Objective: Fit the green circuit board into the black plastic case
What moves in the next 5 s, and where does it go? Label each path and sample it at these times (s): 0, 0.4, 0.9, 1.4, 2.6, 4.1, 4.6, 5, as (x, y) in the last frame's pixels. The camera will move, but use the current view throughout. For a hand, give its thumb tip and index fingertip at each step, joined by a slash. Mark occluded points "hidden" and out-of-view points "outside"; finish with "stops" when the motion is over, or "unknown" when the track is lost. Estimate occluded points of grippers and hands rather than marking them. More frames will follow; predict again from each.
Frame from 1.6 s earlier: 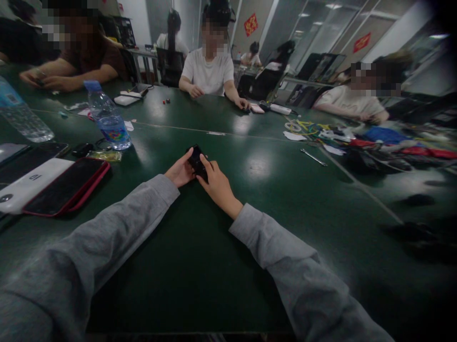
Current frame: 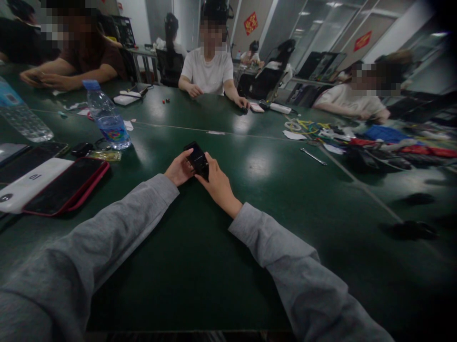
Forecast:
black plastic case: (198, 160) (198, 162) (206, 159) (208, 158) (194, 156) (202, 160) (215, 158) (204, 159)
left hand: (195, 149)/(199, 151) (198, 150)/(205, 152) (207, 161)/(203, 153) (208, 165)/(203, 156) (191, 145)/(203, 152) (204, 156)/(201, 153) (205, 154)/(210, 156) (200, 151)/(202, 153)
right hand: (198, 175)/(203, 151) (202, 164)/(202, 158) (210, 161)/(212, 155) (212, 160)/(216, 156) (199, 169)/(205, 157) (202, 165)/(207, 159) (213, 164)/(219, 153) (202, 169)/(200, 154)

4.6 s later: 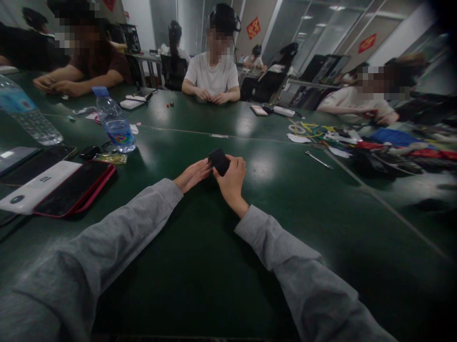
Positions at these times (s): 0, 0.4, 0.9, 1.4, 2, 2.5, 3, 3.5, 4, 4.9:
black plastic case: (219, 161) (208, 162) (203, 158) (206, 163) (207, 165) (204, 166) (204, 166) (203, 166) (206, 165) (218, 154)
left hand: (209, 158)/(214, 160) (204, 155)/(206, 156) (206, 156)/(200, 157) (207, 156)/(202, 157) (207, 158)/(205, 156) (198, 147)/(209, 161) (198, 150)/(205, 161) (198, 149)/(204, 162) (194, 146)/(206, 160) (194, 146)/(209, 160)
right hand: (217, 167)/(223, 157) (206, 173)/(204, 158) (205, 175)/(198, 168) (210, 166)/(210, 162) (209, 167)/(209, 161) (208, 166)/(206, 163) (209, 164)/(212, 158) (201, 175)/(207, 153) (203, 173)/(210, 149) (216, 159)/(226, 140)

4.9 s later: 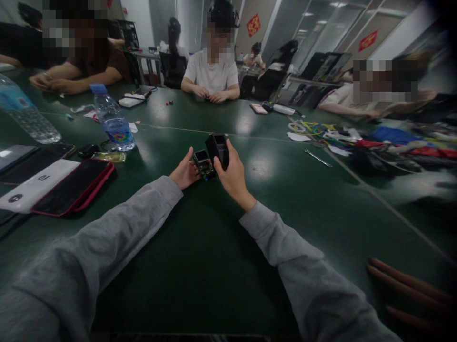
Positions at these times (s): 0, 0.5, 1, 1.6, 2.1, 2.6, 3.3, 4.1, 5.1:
black plastic case: (218, 152) (227, 157) (226, 160) (230, 163) (230, 163) (230, 163) (227, 161) (201, 172) (201, 171)
green circuit board with small screen: (204, 164) (205, 164) (205, 165) (205, 165) (204, 163) (197, 172) (202, 174) hidden hidden
left hand: (193, 145)/(209, 158) (193, 146)/(208, 156) (193, 147)/(208, 155) (199, 153)/(207, 155) (193, 149)/(199, 152) (191, 147)/(195, 153) (195, 183)/(199, 163) (196, 183)/(198, 157) (197, 180)/(197, 158)
right hand: (216, 157)/(226, 138) (226, 161)/(233, 147) (225, 165)/(230, 153) (200, 174)/(209, 151) (205, 173)/(207, 152) (201, 180)/(197, 164) (226, 166)/(232, 154) (207, 180)/(206, 160) (207, 182)/(206, 166)

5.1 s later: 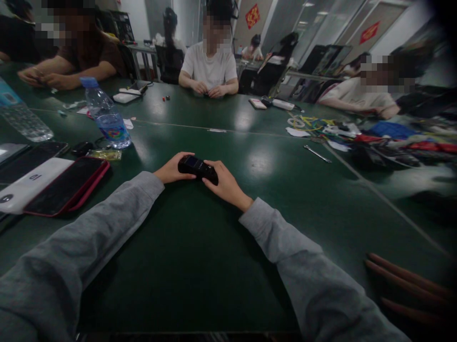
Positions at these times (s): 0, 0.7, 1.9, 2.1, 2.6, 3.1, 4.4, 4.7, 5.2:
black plastic case: (199, 168) (199, 168) (201, 166) (201, 166) (203, 162) (212, 155) (220, 158) (221, 157) (201, 162)
right hand: (205, 179)/(203, 162) (203, 180)/(202, 162) (205, 175)/(205, 159) (205, 175)/(206, 159) (207, 172)/(210, 157) (214, 165)/(218, 151) (222, 169)/(225, 153) (223, 165)/(227, 151) (206, 172)/(207, 154)

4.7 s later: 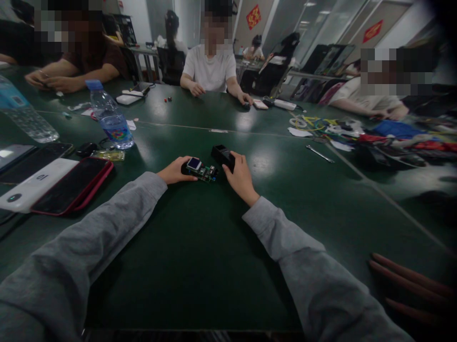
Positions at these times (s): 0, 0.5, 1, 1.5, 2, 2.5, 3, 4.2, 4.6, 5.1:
black plastic case: (224, 158) (204, 162) (203, 168) (203, 168) (206, 166) stops
left hand: (196, 180)/(198, 161) (197, 180)/(200, 161) (196, 180)/(195, 149) (196, 179)/(197, 156) (195, 177)/(196, 156) (184, 165)/(185, 155) (192, 166)/(197, 155) (189, 167)/(194, 161) stops
right hand: (226, 166)/(229, 151) (209, 172)/(209, 155) (208, 178)/(208, 157) (207, 180)/(209, 158) (211, 175)/(211, 160) stops

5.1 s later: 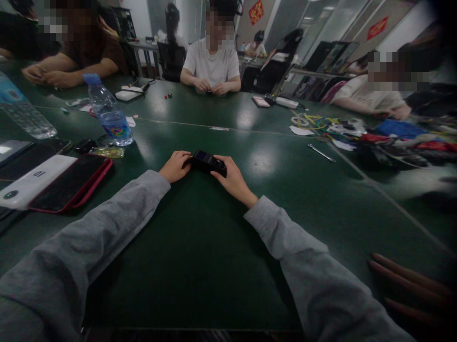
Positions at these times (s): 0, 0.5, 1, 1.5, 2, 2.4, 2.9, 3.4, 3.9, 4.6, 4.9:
black plastic case: (209, 163) (210, 162) (212, 158) (227, 144) (235, 154) (234, 154) (237, 153) (214, 153) (208, 165) stops
right hand: (213, 172)/(213, 157) (214, 170)/(214, 156) (215, 168)/(217, 152) (228, 154)/(235, 139) (238, 161)/(241, 149) (237, 162)/(241, 150) (238, 159)/(242, 149) (217, 162)/(220, 148) (211, 175)/(211, 161) stops

